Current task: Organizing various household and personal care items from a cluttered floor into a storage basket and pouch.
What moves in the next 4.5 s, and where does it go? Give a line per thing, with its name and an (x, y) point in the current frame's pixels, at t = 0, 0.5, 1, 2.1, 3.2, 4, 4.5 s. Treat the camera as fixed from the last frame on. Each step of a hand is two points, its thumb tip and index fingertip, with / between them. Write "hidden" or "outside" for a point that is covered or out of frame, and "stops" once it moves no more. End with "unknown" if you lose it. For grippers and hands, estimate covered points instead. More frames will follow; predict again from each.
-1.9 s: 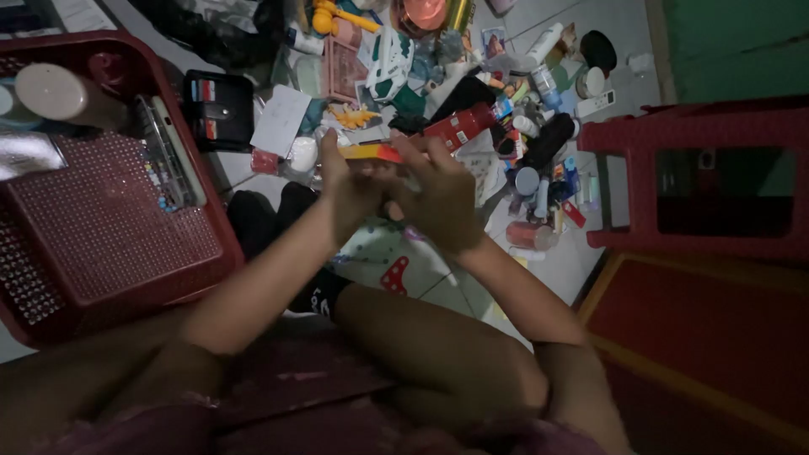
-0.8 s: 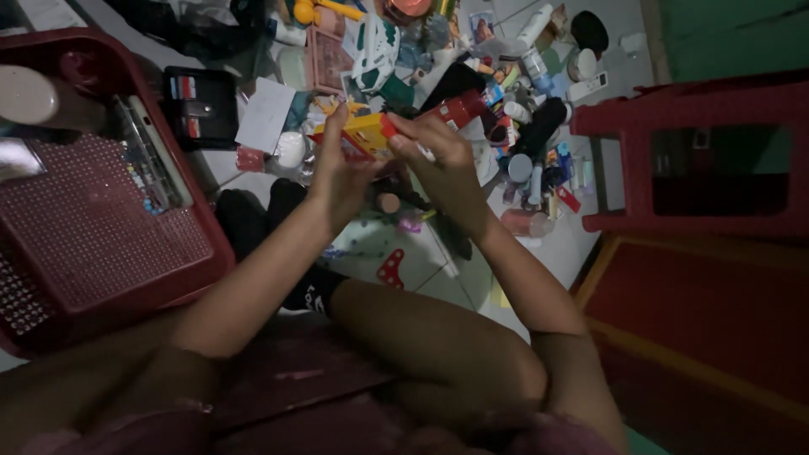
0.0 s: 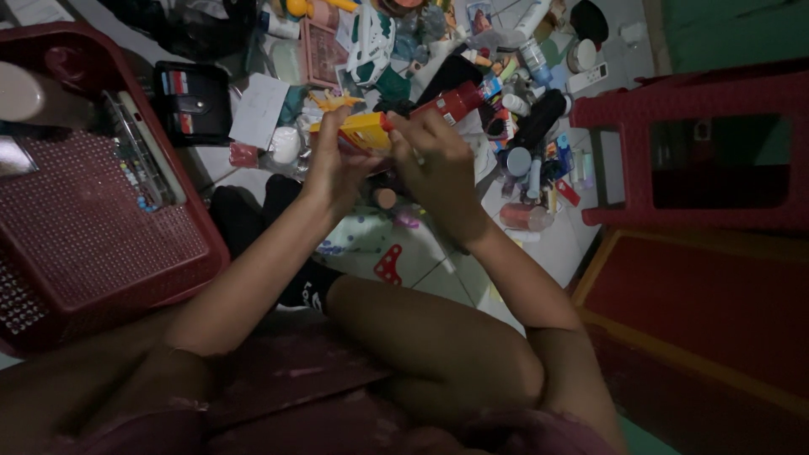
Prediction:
red and yellow card box: (364, 131) (360, 128) (359, 129) (365, 125) (379, 122) (379, 126) (380, 131)
crumpled white wipe: (416, 154) hidden hidden (423, 165) (408, 187) (414, 192) hidden
left hand: (339, 109)/(356, 113) (321, 104)/(355, 112) (329, 99)/(367, 111) (335, 92)/(365, 97) (405, 155)/(360, 74) (400, 158)/(368, 73) (398, 158)/(382, 98)
right hand: (397, 135)/(392, 112) (382, 162)/(382, 110) (396, 153)/(383, 121) (395, 156)/(401, 121) (407, 145)/(392, 125) (409, 148)/(408, 120) (409, 146)/(407, 116)

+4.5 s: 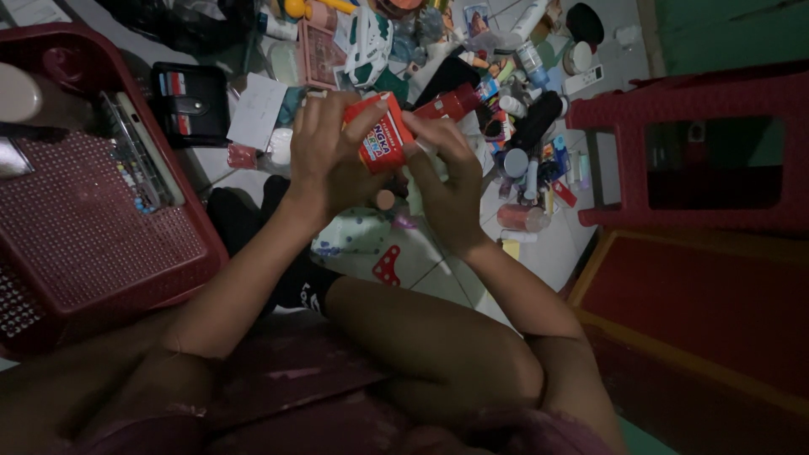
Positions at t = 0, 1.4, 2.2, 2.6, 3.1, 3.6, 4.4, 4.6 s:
red and yellow card box: (378, 133) (384, 143) (381, 146) stops
left hand: (396, 160)/(379, 100) (400, 161)/(377, 103) (400, 176)/(386, 121) (399, 169)/(391, 131) (403, 173)/(405, 135) (403, 170)/(400, 137) (391, 160)/(401, 136) (394, 162)/(395, 133)

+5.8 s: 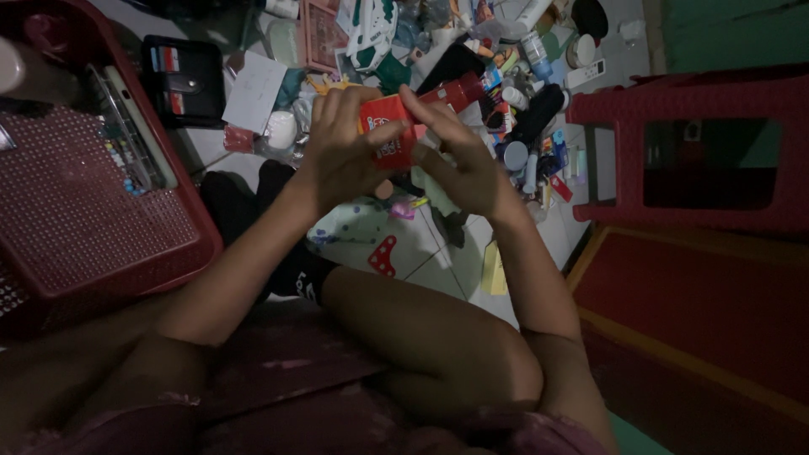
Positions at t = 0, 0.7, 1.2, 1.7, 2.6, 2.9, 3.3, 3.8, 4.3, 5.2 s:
red and yellow card box: (388, 130) (390, 130) (392, 130) (392, 127) (320, 87) (326, 88) (342, 95) (339, 103) (331, 102) (344, 112)
crumpled white wipe: (434, 191) (427, 186) (428, 187) (421, 163) (403, 163) (373, 150) (394, 152) (390, 174) (388, 167) (405, 170)
left hand: (406, 161)/(404, 121) (408, 157)/(406, 131) (411, 163)/(410, 131) (408, 163)/(408, 129) (311, 48)/(335, 55) (297, 35)/(329, 34) (311, 43)/(351, 47) (306, 45)/(345, 53) (309, 52)/(333, 52) (325, 62)/(352, 61)
right hand: (413, 151)/(407, 92) (412, 153)/(407, 90) (410, 162)/(411, 90) (410, 158)/(412, 96) (385, 144)/(391, 105) (335, 150)/(346, 104) (356, 154)/(357, 146) (354, 167)/(367, 158) (355, 166)/(347, 156) (366, 165)/(371, 136)

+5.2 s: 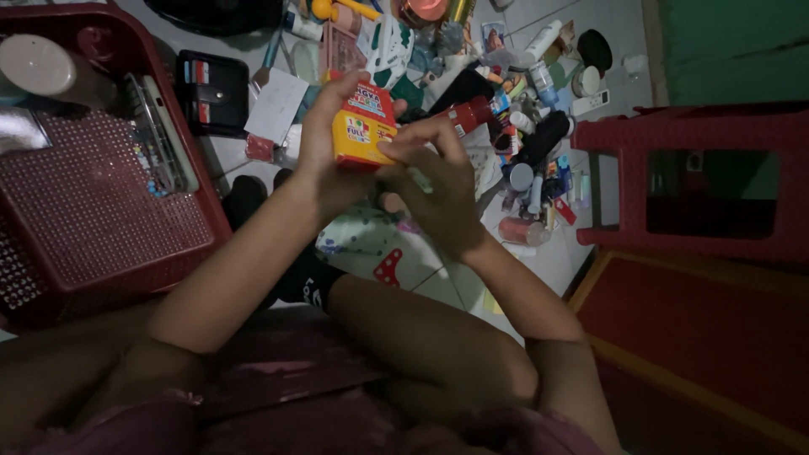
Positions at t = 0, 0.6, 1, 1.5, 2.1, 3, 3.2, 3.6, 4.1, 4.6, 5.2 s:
red and yellow card box: (363, 124) (360, 123) (357, 127) (355, 108) outside outside outside outside stops
crumpled white wipe: (418, 179) (401, 165) (394, 185) (345, 180) (294, 176) (294, 191) (307, 197) (327, 195) (378, 168) (473, 136) (447, 170)
left hand: (348, 78)/(371, 78) (362, 90)/(372, 91) (358, 94)/(382, 129) (347, 65)/(362, 88) outside outside (10, 159)/(6, 140) (11, 149)/(12, 130) (218, 134)/(212, 127) (348, 65)/(351, 61) (363, 90)/(363, 83)
right hand: (382, 174)/(387, 147) (374, 172)/(346, 160) (368, 181)/(352, 153) (362, 158)/(360, 151) (259, 160)/(257, 148) (274, 197)/(273, 187) (287, 203)/(287, 194) (313, 207)/(307, 196) (386, 167)/(379, 154) (480, 126)/(490, 134) (443, 155)/(445, 144)

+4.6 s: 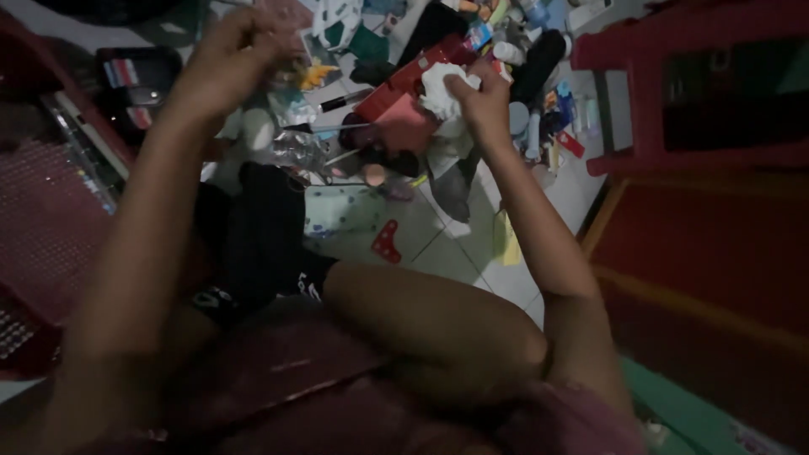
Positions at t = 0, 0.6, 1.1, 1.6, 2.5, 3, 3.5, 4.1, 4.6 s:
crumpled white wipe: (445, 91) (422, 135) (392, 115) (411, 121) (335, 199) (330, 211) (323, 214) (343, 208) (382, 156)
pink notepad: (403, 124) (392, 124) (373, 89) (378, 92) (41, 214) (43, 186) (44, 181) (53, 177) (53, 177)
left hand: (280, 40)/(284, 34) (303, 66)/(305, 57) (333, 96)/(378, 105) (371, 112)/(369, 107) (10, 220)/(23, 213) (41, 208)/(47, 202) (87, 213)/(9, 199) (63, 215)/(22, 196) (130, 183)/(86, 129)
right hand: (452, 78)/(464, 86) (415, 119)/(415, 107) (336, 172)/(322, 121) (378, 127)/(377, 116) (320, 203)/(329, 198) (314, 220)/(320, 215) (311, 222)/(315, 219) (332, 217)/(333, 209) (385, 159)/(378, 132)

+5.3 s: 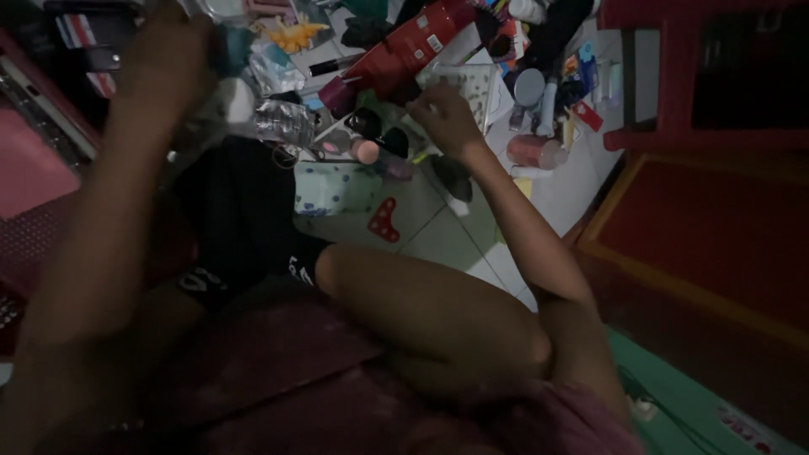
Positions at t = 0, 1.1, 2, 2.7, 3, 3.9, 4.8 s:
crumpled white wipe: (427, 114) (393, 140) (493, 98) outside (391, 7) outside (466, 65)
clear false eyelash case: (460, 96) (460, 96) (463, 68) (383, 53) (369, 5) outside outside
white paper sheet: hidden (117, 33) (120, 55) stops
white round item in clear plastic wrap: (234, 101) (246, 32) (285, 138) hidden hidden (273, 131) (273, 131)
left hand: (199, 65)/(203, 30) (247, 40)/outside (337, 95)/(330, 66) (354, 103)/(358, 29) (337, 89)/(347, 11) outside outside
right hand: (413, 104)/(425, 110) (377, 142)/(381, 136) (474, 87)/(489, 83) (367, 59)/outside (360, 54)/outside (445, 11)/outside (461, 19)/outside

